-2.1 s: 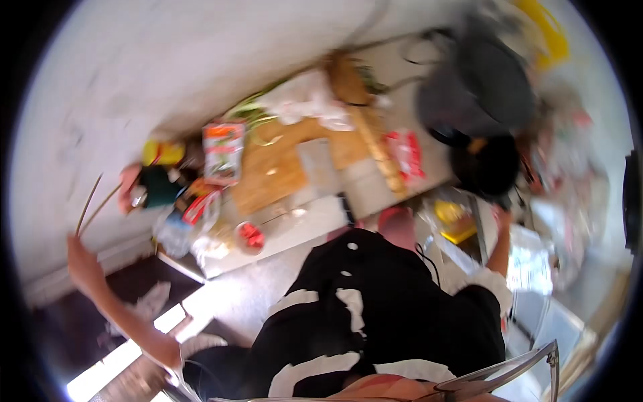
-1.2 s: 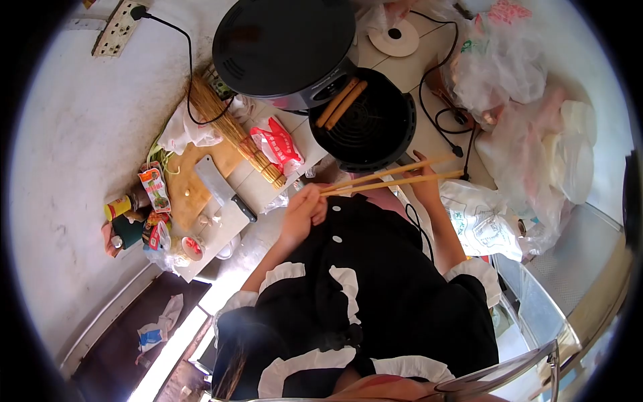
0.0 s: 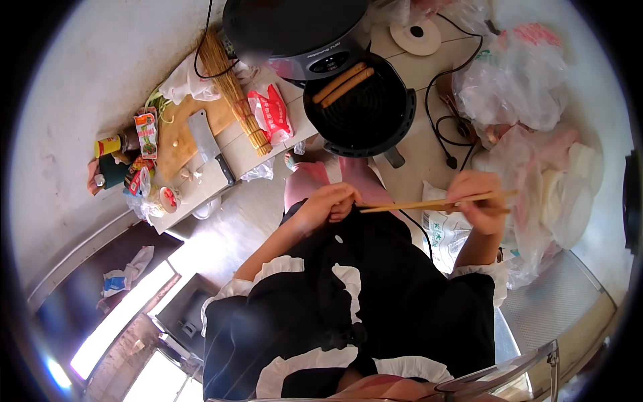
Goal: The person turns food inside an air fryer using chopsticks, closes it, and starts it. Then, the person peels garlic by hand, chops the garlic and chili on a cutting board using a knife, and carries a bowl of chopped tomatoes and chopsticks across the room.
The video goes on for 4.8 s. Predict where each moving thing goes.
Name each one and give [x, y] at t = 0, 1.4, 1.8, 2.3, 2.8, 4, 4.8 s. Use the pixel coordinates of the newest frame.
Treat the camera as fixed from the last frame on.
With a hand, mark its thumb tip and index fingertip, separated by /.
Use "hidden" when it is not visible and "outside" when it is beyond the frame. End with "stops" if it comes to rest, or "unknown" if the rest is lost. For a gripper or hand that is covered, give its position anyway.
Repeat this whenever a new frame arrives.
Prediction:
pair of wooden chopsticks: [438, 204] [387, 122] [394, 121] [391, 132] [356, 98] [365, 93] [394, 116]
sausage: [339, 82] [339, 82] [339, 82] [339, 82] [339, 82] [329, 86] [333, 100]
sausage: [348, 87] [362, 118] [354, 118] stops
left hand: [349, 187]/[355, 203] [331, 196]/[342, 209] [329, 194]/[341, 207] [325, 192]/[338, 205] unknown
right hand: [458, 205]/[450, 197] [394, 126]/[386, 116] [404, 125]/[399, 116] [388, 131]/[384, 128] [359, 101]/[354, 93] [367, 97]/[364, 89] [394, 114]/[392, 108]

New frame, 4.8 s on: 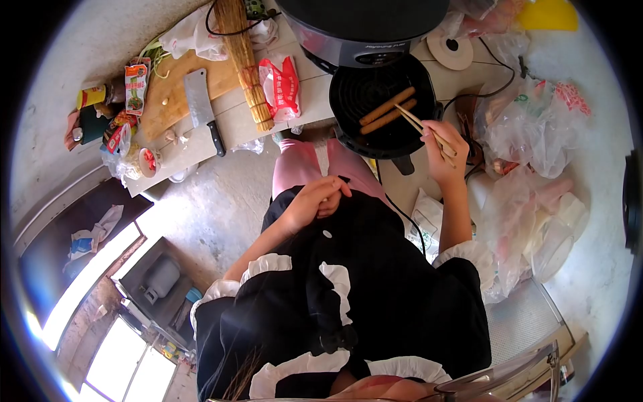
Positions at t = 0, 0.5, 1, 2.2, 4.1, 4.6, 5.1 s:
pair of wooden chopsticks: [426, 131] [424, 135] [444, 169] [213, 161] hidden [237, 171] [228, 165]
black air fryer basket: [383, 107] [383, 107] [383, 107] [386, 108] [398, 133] [379, 111] [367, 93]
sausage: [387, 106] [396, 124] stops
left hand: [336, 182]/[346, 197] [337, 184]/[347, 197] [342, 199]/[352, 198] [208, 144]/[252, 142] unknown
right hand: [427, 129]/[426, 122] [428, 134]/[425, 125] [471, 212]/[474, 197] [402, 168]/[408, 169] [407, 193]/[413, 191] [397, 171]/[402, 172] [390, 149]/[395, 150]

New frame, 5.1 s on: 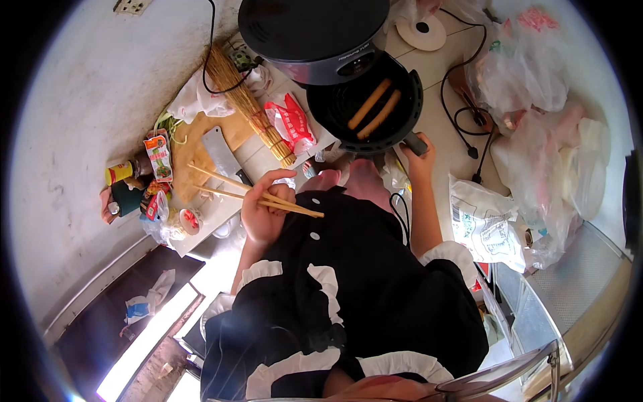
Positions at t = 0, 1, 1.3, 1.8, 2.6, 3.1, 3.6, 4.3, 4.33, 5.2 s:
pair of wooden chopsticks: [257, 195] [259, 199] [261, 198] [262, 195] [254, 193] [257, 199] [271, 210] [274, 214] stops
black air fryer basket: [364, 102] [367, 99] [369, 94] [364, 91] [344, 83] stops
left hand: [257, 183]/[293, 174] [259, 186]/[295, 177] [264, 186]/[299, 178] [264, 183]/[299, 176] [256, 181]/[290, 173] [262, 188]/[298, 179] [274, 198]/[309, 187] [278, 202]/[312, 191] [278, 202]/[312, 191] [285, 204]/[318, 192]
right hand: [403, 144]/[408, 143] [407, 141]/[412, 141] [406, 139]/[412, 140] [402, 134]/[407, 133] [358, 91]/[363, 92] [351, 89]/[360, 93] [356, 72]/[365, 97] [351, 80]/[378, 80] [350, 81]/[383, 76] [340, 75]/[399, 40]

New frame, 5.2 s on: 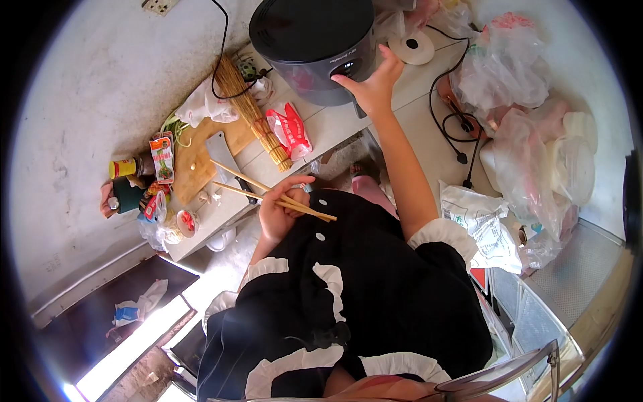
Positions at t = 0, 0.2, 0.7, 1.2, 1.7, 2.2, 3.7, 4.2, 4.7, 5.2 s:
pair of wooden chopsticks: [272, 196] [273, 196] [274, 196] [273, 196] [273, 197] [274, 199] [230, 229] [166, 244] [138, 263] [129, 259]
right hand: [334, 78]/[384, 47] [334, 77]/[383, 45] [335, 77]/[383, 40] [334, 77]/[385, 42] [334, 77]/[385, 42] [335, 79]/[388, 44] [265, 226]/[241, 195] [172, 262]/[166, 251] [142, 265]/[137, 260] [135, 266]/[130, 263]

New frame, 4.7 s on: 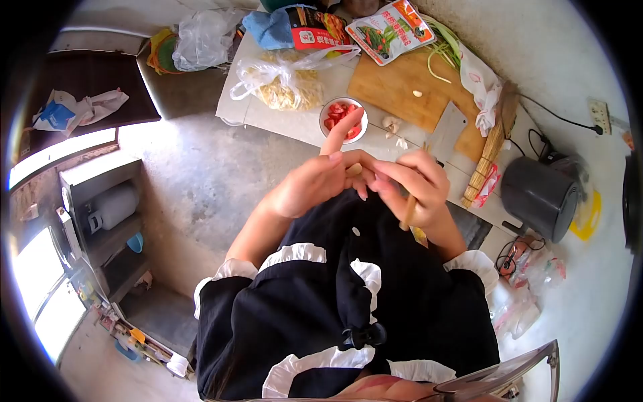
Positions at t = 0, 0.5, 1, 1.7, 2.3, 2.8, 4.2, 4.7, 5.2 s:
pair of wooden chopsticks: [413, 196] [418, 175] [422, 201] [413, 199] [387, 201] [380, 208] [400, 239] [407, 236] [404, 224]
garlic clove: [354, 170] [364, 163] [367, 169] [362, 177] [348, 181] [348, 176] [369, 197] [372, 201] [366, 197]
left hand: [337, 149]/[363, 114] [339, 176]/[350, 149] [358, 176]/[360, 162] [354, 179]/[349, 176] [342, 182]/[337, 181] [345, 179]/[345, 167] [364, 198]/[372, 186] stops
right hand: [376, 183]/[382, 166] [367, 171]/[370, 157] [379, 177]/[374, 163] [371, 184]/[369, 171] [354, 190]/[357, 178] [354, 185]/[362, 176] [376, 206]/[384, 202] [381, 211]/[389, 210] [383, 203]/[392, 205]

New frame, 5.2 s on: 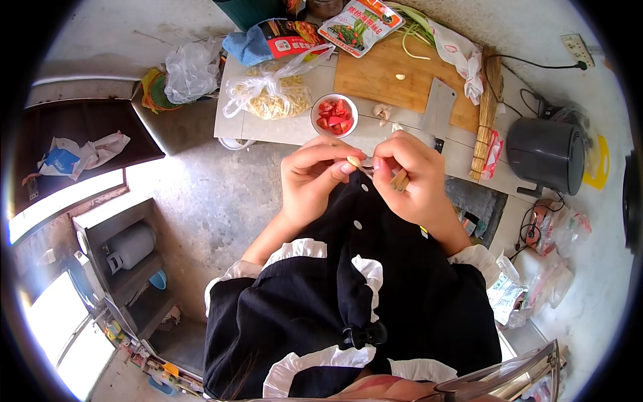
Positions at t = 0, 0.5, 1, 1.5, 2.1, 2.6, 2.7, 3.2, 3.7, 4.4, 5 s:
pair of wooden chopsticks: [400, 180] [418, 181] [410, 170] [415, 164] [403, 166] [398, 167] [397, 170] [401, 180] [405, 184] [408, 179] [409, 177]
garlic clove: [355, 161] [351, 159] [361, 161] [364, 156] [351, 157] [347, 160] [345, 162] [347, 168] [346, 172] [352, 167] [349, 167]
left hand: [354, 167]/[358, 154] [342, 162]/[355, 149] [361, 173]/[356, 139] [350, 162]/[355, 148] [249, 143]/[251, 134] [213, 125]/[211, 123] [254, 138]/[251, 126] [336, 173]/[340, 168] [335, 174]/[339, 170] [339, 170]/[339, 164] [336, 169]/[334, 165]
right hand: [373, 164]/[382, 162] [377, 163]/[379, 154] [372, 166]/[373, 156] [375, 156]/[377, 151] [360, 165]/[357, 152] [356, 167]/[353, 155] [355, 169]/[351, 157] [353, 171]/[344, 156] [354, 173]/[348, 164] [358, 172]/[355, 159] [359, 169]/[354, 163]

